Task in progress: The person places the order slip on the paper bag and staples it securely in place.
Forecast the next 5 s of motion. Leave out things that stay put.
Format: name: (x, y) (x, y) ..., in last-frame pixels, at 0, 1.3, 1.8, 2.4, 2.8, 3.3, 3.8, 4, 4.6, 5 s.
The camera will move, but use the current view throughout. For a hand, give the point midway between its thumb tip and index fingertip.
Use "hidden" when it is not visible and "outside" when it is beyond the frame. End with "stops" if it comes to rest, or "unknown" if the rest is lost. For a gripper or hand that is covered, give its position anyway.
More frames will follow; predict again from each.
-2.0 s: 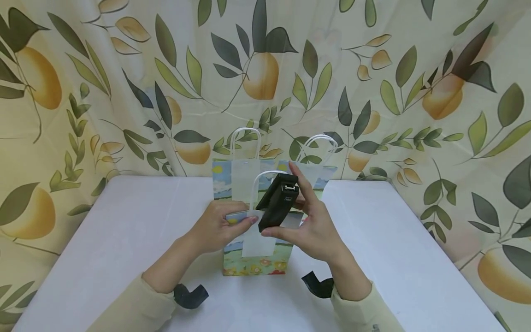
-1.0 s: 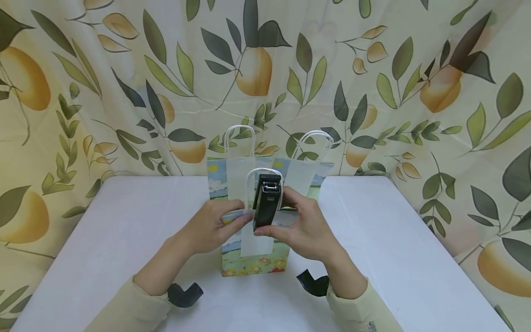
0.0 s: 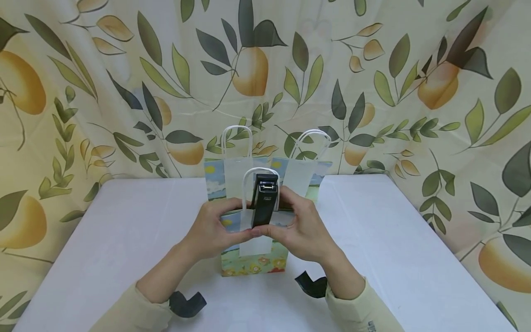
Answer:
black stapler: (264, 199) (266, 198) (266, 197) (266, 196) (265, 196) (266, 197) (271, 196) (276, 190) (303, 180) (319, 166)
right hand: (264, 213) (265, 212) (265, 212) (265, 211) (265, 212) (266, 212) (274, 204) (279, 200) (299, 185) (314, 174)

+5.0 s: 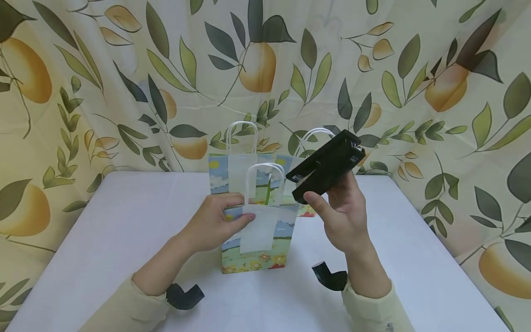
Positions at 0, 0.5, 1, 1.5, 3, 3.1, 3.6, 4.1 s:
black stapler: (326, 166) (341, 156) (354, 152) (352, 166) (331, 200) stops
right hand: (320, 174) (339, 163) (360, 151) (362, 161) (341, 196) (341, 196) (344, 197) (349, 195)

